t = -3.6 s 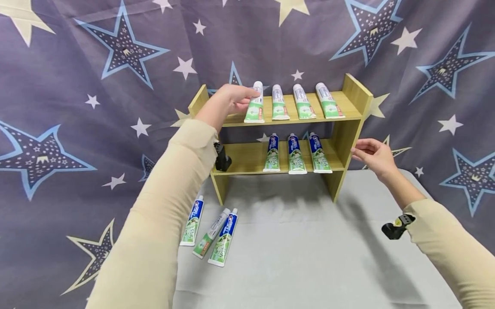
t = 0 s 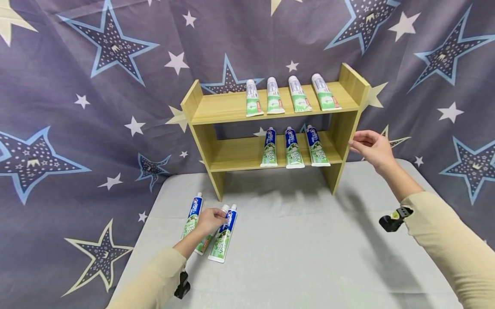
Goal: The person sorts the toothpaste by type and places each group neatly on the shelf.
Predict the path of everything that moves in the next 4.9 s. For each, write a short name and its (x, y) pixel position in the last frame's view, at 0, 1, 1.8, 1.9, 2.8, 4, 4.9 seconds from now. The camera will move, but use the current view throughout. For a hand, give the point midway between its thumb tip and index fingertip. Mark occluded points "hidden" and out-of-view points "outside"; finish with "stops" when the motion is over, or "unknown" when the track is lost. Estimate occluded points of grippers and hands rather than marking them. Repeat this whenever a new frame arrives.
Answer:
blue and green toothpaste tube: (224, 234) (225, 235) (228, 236) (228, 235) (241, 233) (244, 213) (245, 200)
left hand: (221, 218) (221, 224) (225, 225) (226, 225) (236, 224) (237, 207) (238, 192)

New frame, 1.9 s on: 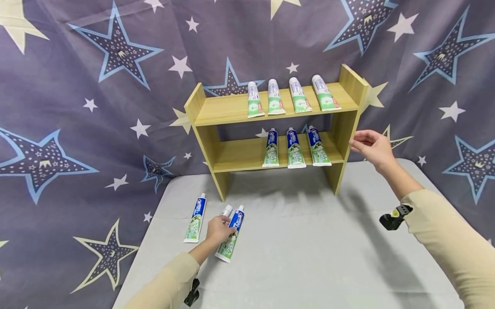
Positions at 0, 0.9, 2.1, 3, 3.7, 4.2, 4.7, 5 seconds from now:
blue and green toothpaste tube: (231, 234) (244, 232) (246, 212) (247, 199) (248, 181) (251, 166) (253, 157) (253, 152)
left hand: (229, 225) (239, 224) (240, 206) (241, 192) (242, 176) (245, 162) (247, 153) (246, 148)

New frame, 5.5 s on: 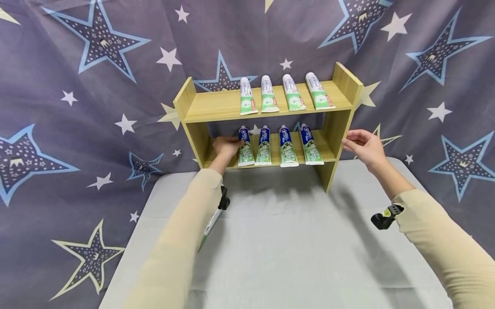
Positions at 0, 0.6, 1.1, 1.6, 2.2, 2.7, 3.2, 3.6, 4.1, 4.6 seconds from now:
white and green toothpaste tube: (210, 227) (210, 227) (210, 227) (210, 227) (205, 229) (210, 232) (221, 235) (220, 224) (223, 215) (226, 206)
left hand: (237, 140) (228, 153) (221, 183) (212, 212) (204, 221) (209, 225) (219, 228) (219, 218) (220, 207) (224, 198)

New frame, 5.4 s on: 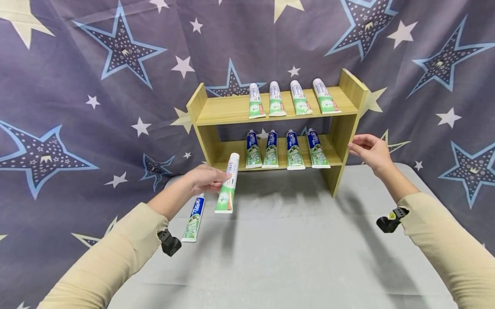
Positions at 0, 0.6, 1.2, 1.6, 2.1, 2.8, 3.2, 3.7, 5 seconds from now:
white and green toothpaste tube: (228, 184) (221, 163) (224, 128) (232, 109) (234, 110) (235, 105) stops
left hand: (226, 179) (217, 155) (222, 122) (231, 104) (231, 105) (226, 99) (229, 101) (217, 128) (186, 197)

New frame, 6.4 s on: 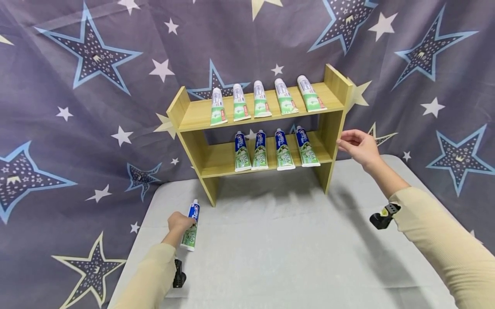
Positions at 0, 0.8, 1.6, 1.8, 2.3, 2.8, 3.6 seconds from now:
blue and green toothpaste tube: (191, 226) (201, 226) (213, 222) (215, 219) (213, 215) (213, 203) (221, 167)
left hand: (185, 222) (194, 221) (205, 217) (208, 214) (210, 208) (210, 196) (215, 164)

